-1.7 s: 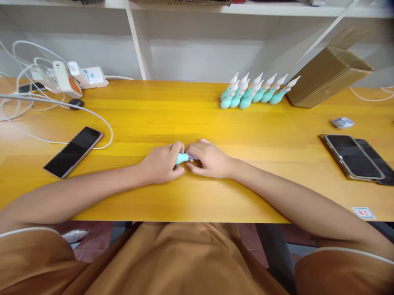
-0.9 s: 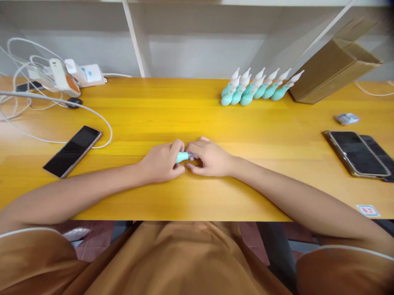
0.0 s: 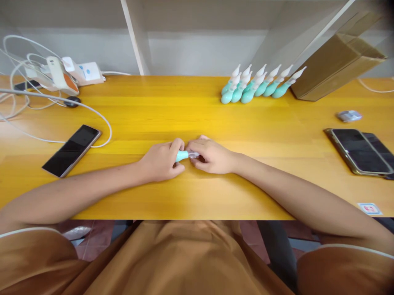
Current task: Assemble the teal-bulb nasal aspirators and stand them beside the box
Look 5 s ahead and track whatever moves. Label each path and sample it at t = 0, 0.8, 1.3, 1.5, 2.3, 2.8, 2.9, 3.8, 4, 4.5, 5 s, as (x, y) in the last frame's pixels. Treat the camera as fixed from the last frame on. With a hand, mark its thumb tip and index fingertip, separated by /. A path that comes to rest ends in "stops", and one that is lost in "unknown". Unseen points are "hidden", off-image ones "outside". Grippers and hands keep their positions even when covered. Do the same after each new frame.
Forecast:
teal aspirator bulb: (181, 156) (180, 152) (171, 148) (170, 148) (168, 141) (170, 141) (171, 141) (170, 140) (171, 141) (173, 143) (173, 144)
clear plastic chamber: (193, 154) (192, 150) (189, 144) (186, 148) (182, 135) (185, 135) (186, 136) (185, 134) (187, 137) (189, 140) (189, 141)
white nozzle tip: hidden hidden (186, 150) (186, 148) (186, 142) (187, 143) (187, 143) (186, 142) (187, 143) (187, 146) (187, 146)
left hand: (177, 162)/(180, 150) (182, 160)/(183, 146) (187, 153)/(180, 145) (184, 152)/(177, 145) (189, 145)/(181, 141) (190, 147)/(183, 141) (190, 147)/(183, 143) (189, 145)/(181, 141) (188, 146)/(182, 140) (188, 148)/(185, 142) (189, 149)/(185, 143)
right hand: (193, 161)/(193, 159) (194, 137)/(187, 141) (194, 134)/(185, 135) (189, 143)/(185, 137) (185, 150)/(188, 139) (190, 149)/(187, 143) (189, 150)/(189, 145) (191, 155)/(195, 150) (195, 162)/(197, 157) (192, 161)/(190, 159) (193, 179)/(188, 174)

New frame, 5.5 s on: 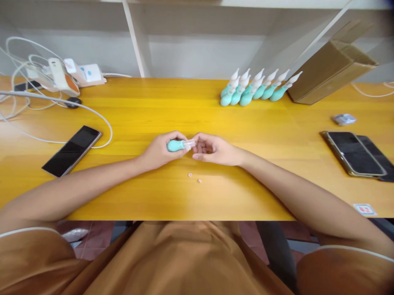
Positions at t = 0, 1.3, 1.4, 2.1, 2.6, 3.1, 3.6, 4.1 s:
teal aspirator bulb: (174, 146) (174, 147) (174, 147) (175, 147) (169, 139) stops
clear plastic chamber: (190, 144) (190, 145) (190, 145) (190, 146) (183, 133) (185, 134) (181, 131) (182, 132)
white nozzle tip: (188, 148) (188, 149) (189, 149) (188, 150) (194, 103) (171, 97) (172, 109) (171, 107)
small clear ring: (199, 181) (193, 174) stops
left hand: (189, 151)/(186, 145) (189, 151)/(185, 146) (189, 151)/(184, 145) (184, 152)/(183, 147) (181, 143)/(174, 140) stops
right hand: (193, 160)/(194, 151) (196, 177)/(195, 176) (197, 173)/(197, 171) (186, 157)/(186, 146) (190, 105)/(193, 104) (171, 99)/(172, 99) (172, 110)/(174, 108) (173, 111)/(171, 109)

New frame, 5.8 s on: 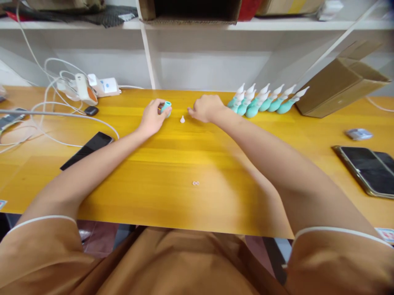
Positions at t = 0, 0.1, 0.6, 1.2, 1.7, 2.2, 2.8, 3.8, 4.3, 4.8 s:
teal aspirator bulb: (166, 107) (167, 114) (171, 116) stops
teal aspirator bulb: (229, 112) (229, 112) (229, 112) (229, 112) (231, 111) (223, 120) (184, 163) (183, 167) stops
left hand: (167, 110)/(167, 107) (169, 114)/(169, 111) (171, 118)/(172, 111) (173, 114)/(167, 103) (162, 101)/(157, 101) (168, 106)/(168, 104) (188, 171)/(192, 160) (185, 175)/(185, 163) (189, 177)/(186, 164) (184, 175)/(185, 164)
right hand: (182, 109)/(193, 112) (180, 111)/(192, 115) (181, 113)/(192, 119) (204, 84)/(209, 101) (241, 80)/(241, 81) (231, 82)/(230, 91) (185, 160)/(189, 155) (190, 176)/(182, 160) stops

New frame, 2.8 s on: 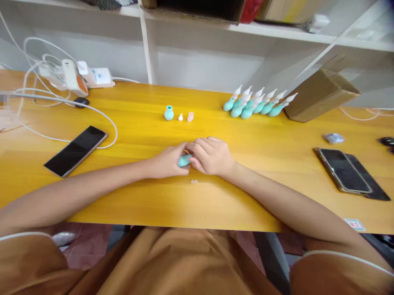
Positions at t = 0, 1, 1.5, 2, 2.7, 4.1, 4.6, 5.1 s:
teal aspirator bulb: (183, 161) (180, 165) (180, 166) (179, 165) (179, 165) (178, 157) (172, 151) (176, 160)
clear plastic chamber: hidden (194, 163) (195, 164) (194, 163) (194, 163) (193, 150) (184, 142) (190, 158)
white nozzle tip: hidden hidden hidden hidden hidden (197, 154) (189, 151) hidden
left hand: (187, 170)/(191, 158) (183, 173)/(184, 162) (188, 175)/(184, 163) (183, 173)/(183, 162) (183, 173)/(185, 163) (198, 164)/(190, 154) (192, 154)/(185, 143) (196, 171)/(188, 154)
right hand: (186, 159)/(188, 153) (190, 175)/(181, 158) (188, 178)/(182, 161) (187, 176)/(181, 160) (185, 176)/(180, 159) (213, 133)/(189, 145) (211, 137)/(194, 143) (182, 170)/(195, 172)

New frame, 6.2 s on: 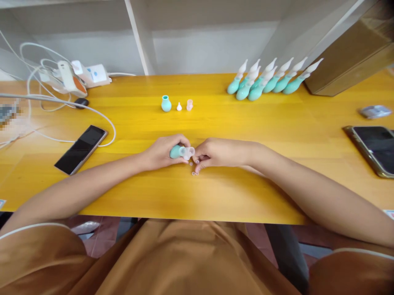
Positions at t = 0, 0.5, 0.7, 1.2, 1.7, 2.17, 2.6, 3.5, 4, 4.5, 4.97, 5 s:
teal aspirator bulb: (176, 152) (177, 148) (176, 147) (160, 117) (163, 117) (165, 117) (166, 118) (167, 120) (163, 112) stops
clear plastic chamber: (189, 152) (190, 145) (190, 144) (167, 110) (168, 110) (166, 108) hidden hidden (184, 93) (187, 112) stops
white nozzle tip: (187, 157) (187, 154) (185, 152) (181, 115) (177, 114) (174, 113) stops
left hand: (192, 162)/(186, 150) (192, 159)/(186, 147) (191, 153)/(184, 146) (163, 122)/(163, 120) (166, 121)/(166, 113) (166, 120)/(165, 112) (165, 119)/(165, 113) (166, 120)/(167, 117) (163, 116)/(163, 106) stops
right hand: (192, 173)/(202, 170) (186, 164)/(194, 157) (181, 155)/(187, 149) (177, 117)/(183, 115) (179, 115)/(178, 115) (163, 102)/(176, 110) (152, 106)/(170, 116) (161, 101)/(174, 114) (173, 82)/(186, 96) (182, 122)/(200, 116) (182, 115)/(184, 110) (181, 115)/(183, 110)

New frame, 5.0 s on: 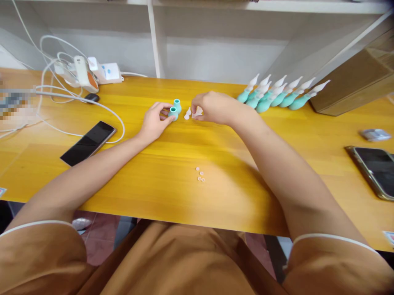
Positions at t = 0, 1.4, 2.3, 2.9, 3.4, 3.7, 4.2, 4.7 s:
clear plastic chamber: (197, 116) (205, 118) hidden hidden (205, 117) stops
left hand: (174, 118)/(173, 110) (173, 118)/(172, 109) (173, 118)/(173, 109) (174, 118)/(172, 109) (170, 113)/(166, 104) (164, 108)/(163, 103) (163, 108)/(165, 105) (170, 112)/(171, 111)
right hand: (191, 119)/(193, 115) (206, 121)/(204, 116) (190, 116)/(184, 119) (190, 117)/(186, 121) (239, 78)/(228, 85) (270, 77)/(269, 79) (266, 73)/(272, 72) (266, 68)/(265, 80)

